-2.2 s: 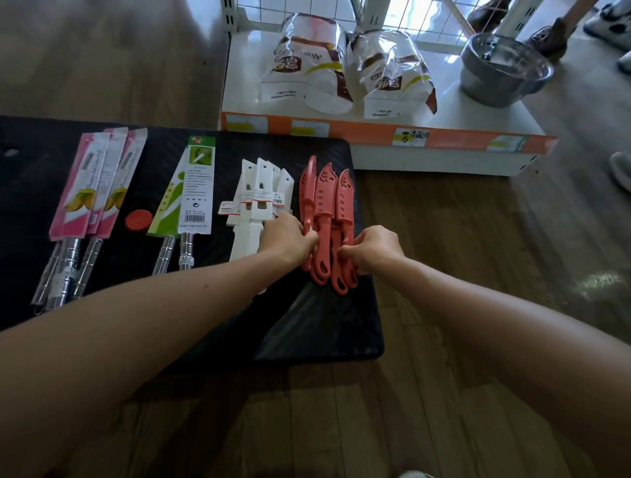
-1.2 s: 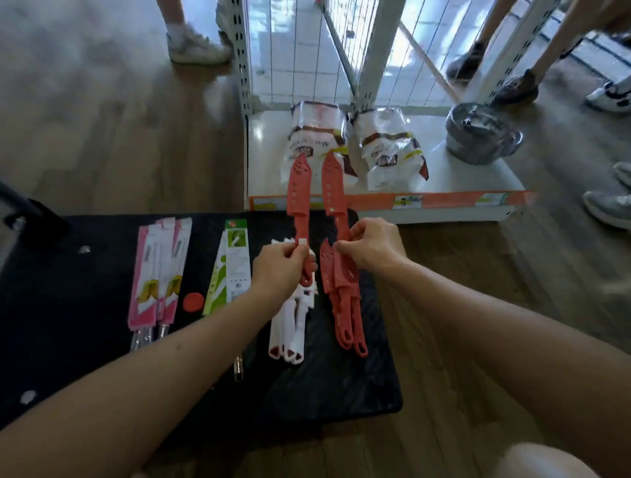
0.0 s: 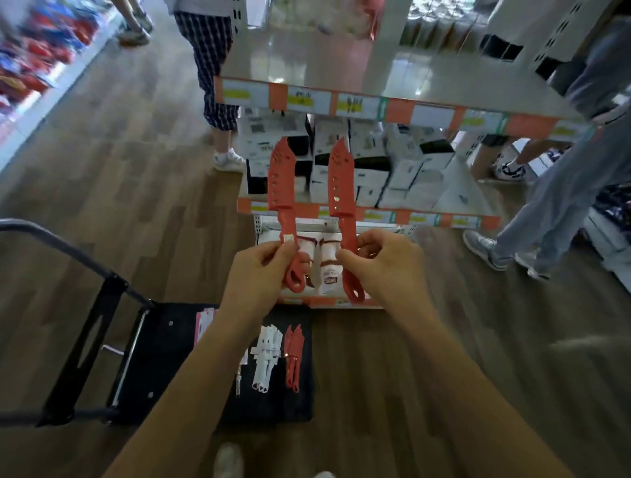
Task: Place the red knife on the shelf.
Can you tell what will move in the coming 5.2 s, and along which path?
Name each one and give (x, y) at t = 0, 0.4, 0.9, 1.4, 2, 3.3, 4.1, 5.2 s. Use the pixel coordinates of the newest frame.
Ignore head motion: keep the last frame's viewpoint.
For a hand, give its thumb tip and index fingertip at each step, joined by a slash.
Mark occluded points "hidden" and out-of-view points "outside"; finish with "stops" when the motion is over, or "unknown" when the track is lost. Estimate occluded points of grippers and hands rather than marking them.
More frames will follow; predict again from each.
red sheathed knife: (285, 212) (241, 125) (256, 57) (253, 41) (252, 53) stops
red sheathed knife: (344, 216) (295, 132) (301, 67) (290, 36) (277, 47) (271, 59) stops
left hand: (294, 236)/(308, 251) (246, 149)/(259, 160) (258, 71)/(265, 83) (256, 53)/(262, 62) (254, 59)/(254, 75) (251, 62)/(243, 64) (248, 209)/(245, 198) (290, 372)/(284, 361)
right hand: (334, 243)/(346, 242) (286, 159)/(292, 162) (292, 84)/(300, 89) (284, 55)/(290, 52) (271, 61)/(277, 66) (260, 59)/(273, 57) (272, 221)/(282, 213) (303, 371)/(306, 371)

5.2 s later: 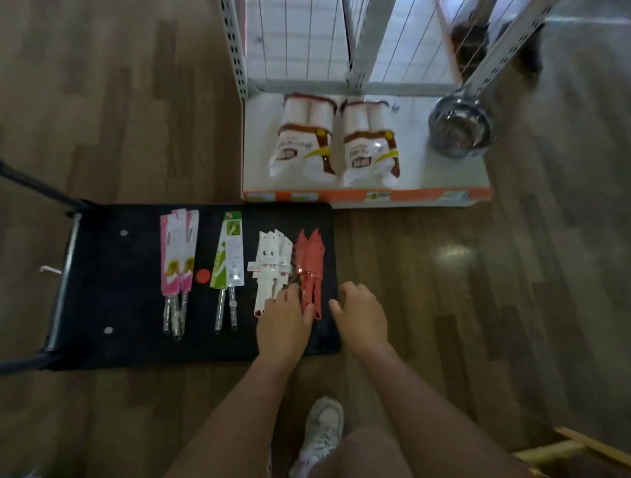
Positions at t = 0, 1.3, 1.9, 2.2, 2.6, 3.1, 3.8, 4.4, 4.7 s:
red sheathed knife: (314, 271) (311, 264) (302, 242) (309, 187) hidden hidden hidden hidden hidden
red sheathed knife: hidden (318, 285) (342, 262) (396, 213) hidden hidden hidden hidden hidden
left hand: (310, 298)/(297, 280) (309, 278)/(305, 278) (305, 260)/(304, 261) (313, 227)/(316, 227) unknown
right hand: (333, 295)/(338, 295) (315, 288)/(317, 289) (334, 268)/(337, 264) (371, 233)/(375, 226) unknown

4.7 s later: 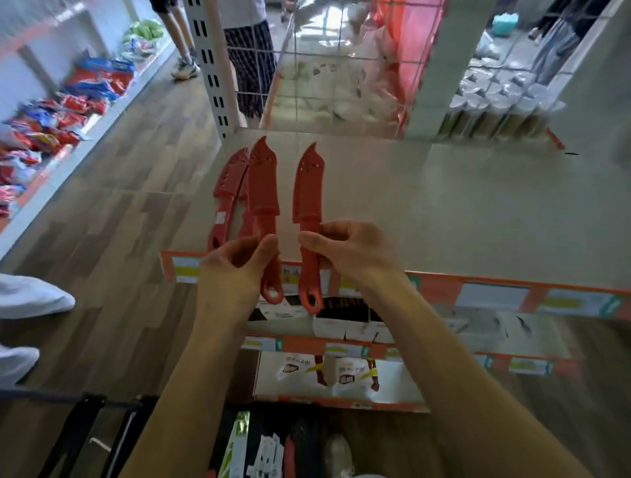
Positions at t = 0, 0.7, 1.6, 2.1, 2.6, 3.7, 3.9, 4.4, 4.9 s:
red sheathed knife: (264, 215) (241, 194) (237, 194) (273, 198) (296, 195) (300, 202) (300, 203) (298, 210) (298, 210)
red sheathed knife: (309, 223) (278, 203) stops
left hand: (273, 230)/(277, 236) (254, 209)/(255, 218) (255, 209)/(254, 217) (287, 218)/(284, 221) (276, 222)/(271, 215) (261, 227)/(260, 220) (259, 232)/(259, 224) (235, 293)/(241, 283) (231, 450)/(234, 416)
right hand: (297, 230)/(299, 232) (262, 209)/(271, 219) (268, 211)/(282, 216) (274, 202)/(275, 214) (291, 196)/(295, 203) (296, 204)/(305, 210) (301, 208)/(308, 212) (303, 248)/(308, 239) (285, 466)/(302, 434)

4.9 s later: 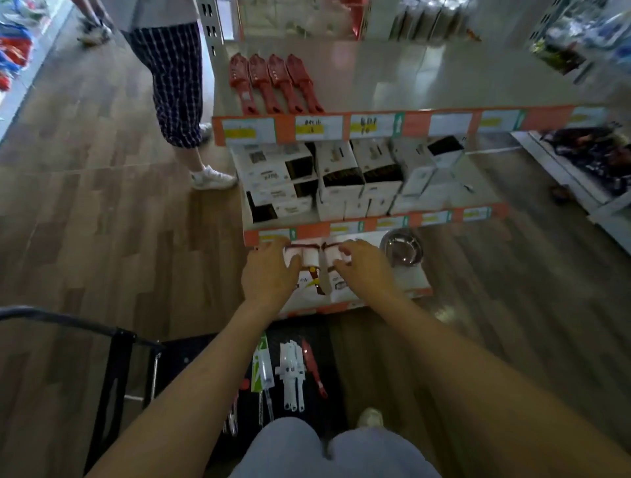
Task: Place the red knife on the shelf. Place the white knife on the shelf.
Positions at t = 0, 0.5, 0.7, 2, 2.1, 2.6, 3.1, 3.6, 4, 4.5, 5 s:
red sheathed knife: (313, 368) (313, 368) (313, 368) (313, 349) (313, 349) (315, 349) (311, 351) (324, 340) (347, 317) (360, 293) (354, 208)
white sheathed knife: hidden hidden hidden (292, 369) (292, 369) (290, 370) (294, 364) (301, 355) (318, 343) (332, 330) (309, 208)
left hand: (297, 253)/(289, 240) (326, 349)/(310, 329) (334, 380)/(318, 358) (299, 387)/(286, 376) (297, 386)/(284, 375) (291, 382)/(285, 377) (294, 377)/(293, 378) (303, 374)/(297, 369) (321, 370)/(311, 353) (345, 371)/(323, 343) (321, 244)/(299, 217)
right hand: (335, 257)/(339, 244) (364, 338)/(365, 324) (364, 372)/(366, 351) (313, 387)/(319, 382) (314, 385)/(319, 379) (318, 380)/(319, 380) (308, 382)/(311, 381) (324, 380)/(328, 378) (358, 372)/(359, 365) (383, 366)/(385, 356) (354, 252)/(360, 247)

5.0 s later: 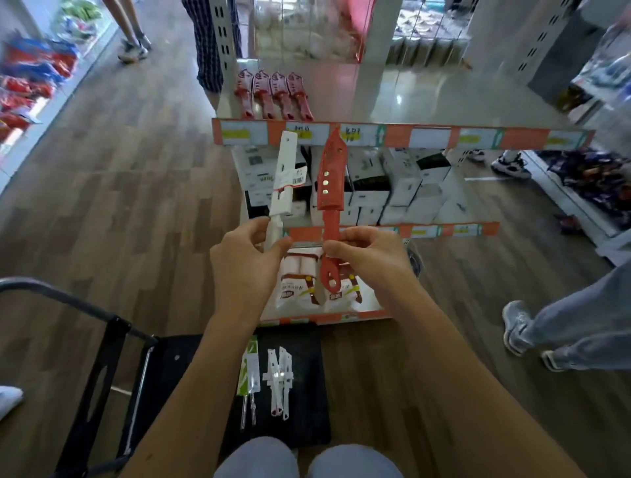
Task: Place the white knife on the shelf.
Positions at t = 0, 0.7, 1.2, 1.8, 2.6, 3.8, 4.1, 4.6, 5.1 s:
red sheathed knife: (331, 208) (341, 96) (321, 96) stops
white sheathed knife: (282, 200) (295, 86) (283, 73) (306, 73) (367, 77) (354, 105) stops
left hand: (289, 231)/(274, 208) (303, 104)/(287, 93) (293, 89)/(278, 79) (315, 86)/(304, 80) (365, 81)/(362, 84) (347, 103)/(341, 96) (342, 105)/(335, 98) (313, 169)/(304, 152) (292, 286)/(285, 266)
right hand: (320, 242)/(326, 238) (336, 115)/(342, 113) (317, 106)/(322, 109) (324, 93)/(331, 98) (363, 62)/(361, 69) (352, 91)/(355, 94) (356, 88)/(359, 87) (342, 154)/(345, 145) (343, 295)/(343, 280)

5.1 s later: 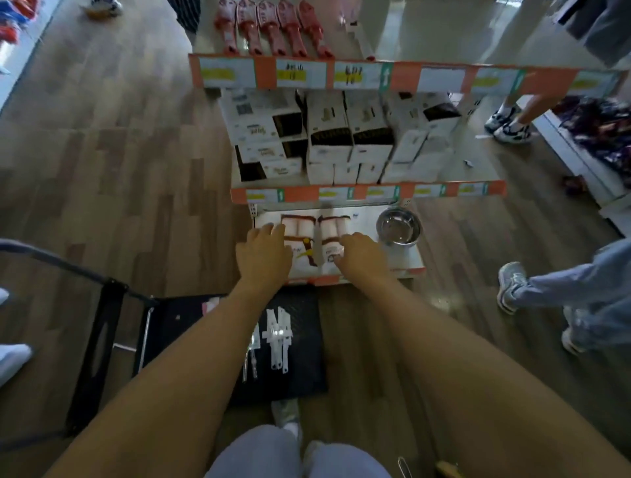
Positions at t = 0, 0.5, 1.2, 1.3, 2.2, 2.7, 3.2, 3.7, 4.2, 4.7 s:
white sheathed knife: hidden hidden (279, 339) (279, 339) (276, 339) (272, 323) (306, 288) (341, 277) (342, 152) (365, 45)
white sheathed knife: (286, 339) (286, 339) (286, 339) (286, 339) (288, 340) (298, 325) (351, 297) (397, 284) (393, 164) (400, 62)
left hand: (287, 243)/(279, 222) (287, 340)/(275, 308) (282, 356)/(269, 336) (283, 356)/(269, 337) (272, 354)/(274, 348) (271, 344)/(273, 339) (305, 325)/(291, 301) (345, 320)/(340, 296) (342, 201)/(330, 173) (365, 88)/(350, 64)
right hand: (340, 252)/(341, 238) (318, 333)/(322, 311) (288, 355)/(295, 344) (287, 354)/(293, 348) (287, 351)/(290, 352) (295, 341)/(300, 343) (343, 324)/(349, 322) (387, 320)/(393, 313) (383, 202)/(389, 195) (390, 95)/(396, 95)

